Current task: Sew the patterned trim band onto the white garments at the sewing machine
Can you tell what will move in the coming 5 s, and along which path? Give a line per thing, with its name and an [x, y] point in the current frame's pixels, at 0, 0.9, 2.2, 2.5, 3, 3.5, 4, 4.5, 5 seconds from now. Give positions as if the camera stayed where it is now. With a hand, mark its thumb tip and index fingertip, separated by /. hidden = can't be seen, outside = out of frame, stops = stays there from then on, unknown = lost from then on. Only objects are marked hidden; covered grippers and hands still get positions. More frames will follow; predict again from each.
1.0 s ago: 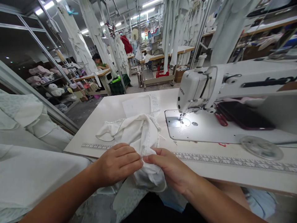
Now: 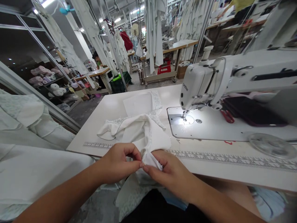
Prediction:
white garment with patterned trim: [140, 139] [145, 148] [130, 103] [136, 117] [134, 113] [140, 110] [143, 111] [145, 112] [141, 112]
left hand: [140, 163]/[140, 163] [149, 139]/[151, 141] [114, 102]/[117, 87] [146, 143]/[158, 140] [173, 117]/[177, 115] [175, 110]/[178, 113] [172, 126]/[173, 123] [145, 127]/[144, 131] [183, 127]/[186, 129]
right hand: [145, 166]/[153, 173] [162, 150]/[161, 140] unknown

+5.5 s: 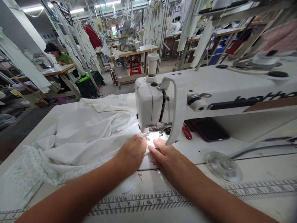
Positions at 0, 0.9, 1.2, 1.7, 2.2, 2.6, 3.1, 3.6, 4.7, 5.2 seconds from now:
left hand: [145, 147]/[145, 151] [145, 146]/[148, 145] [144, 146]/[145, 149] [146, 149]/[146, 151] [145, 144]/[143, 148] [148, 154]/[150, 154] [145, 151]/[149, 151] [143, 142]/[147, 140] [128, 146]/[134, 144] [139, 155]/[136, 161]
right hand: [155, 156]/[147, 152] [158, 155]/[147, 148] [168, 158]/[148, 149] [157, 146]/[154, 150] [160, 144]/[155, 149] [162, 148]/[160, 152] [166, 146]/[160, 148] [168, 140]/[164, 147] [170, 153]/[157, 149] [151, 164]/[144, 156]

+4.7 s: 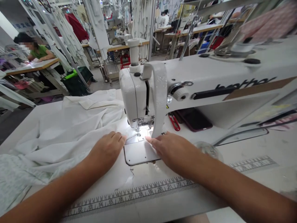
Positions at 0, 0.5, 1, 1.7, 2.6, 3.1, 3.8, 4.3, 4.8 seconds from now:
white garment with patterned trim: [74, 133] [78, 132] [78, 135] [83, 132] [92, 157] [92, 157] [73, 188] [80, 185] [75, 199]
left hand: [119, 143]/[125, 140] [129, 150]/[127, 157] [137, 145]/[140, 145] [136, 140]/[139, 138] outside [79, 158]/[82, 149] [142, 212]/[135, 209] outside outside
right hand: [160, 146]/[147, 142] [142, 158]/[135, 151] [150, 157]/[141, 153] [149, 153]/[143, 150] outside outside outside outside outside

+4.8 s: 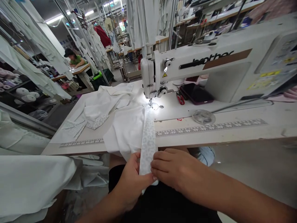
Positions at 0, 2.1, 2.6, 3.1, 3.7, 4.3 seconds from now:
white garment with patterned trim: [121, 119] [122, 118] [125, 112] stops
left hand: [160, 177]/[150, 155] [149, 113]/[148, 111] [150, 116]/[151, 113] [148, 111]/[149, 109] [160, 135]/[161, 129] [159, 130]/[161, 127]

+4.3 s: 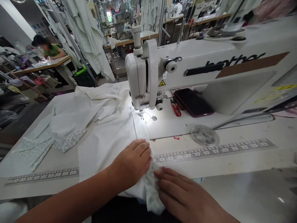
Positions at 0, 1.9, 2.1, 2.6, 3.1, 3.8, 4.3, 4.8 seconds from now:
white garment with patterned trim: [103, 131] [102, 127] [104, 134] [102, 140] [105, 133] [102, 129] [101, 121] [99, 115]
left hand: [151, 158]/[154, 152] [136, 183]/[144, 178] [155, 219]/[155, 205] [153, 214]/[158, 221] [102, 149]/[101, 137] [153, 170]/[157, 160] [148, 144]/[152, 140] [143, 141]/[145, 145]
right hand: [165, 194]/[153, 194] [161, 199]/[165, 205] [161, 206]/[166, 216] outside/[162, 217] [165, 222]/[153, 213] [165, 209]/[153, 202] [159, 175]/[148, 170] unknown

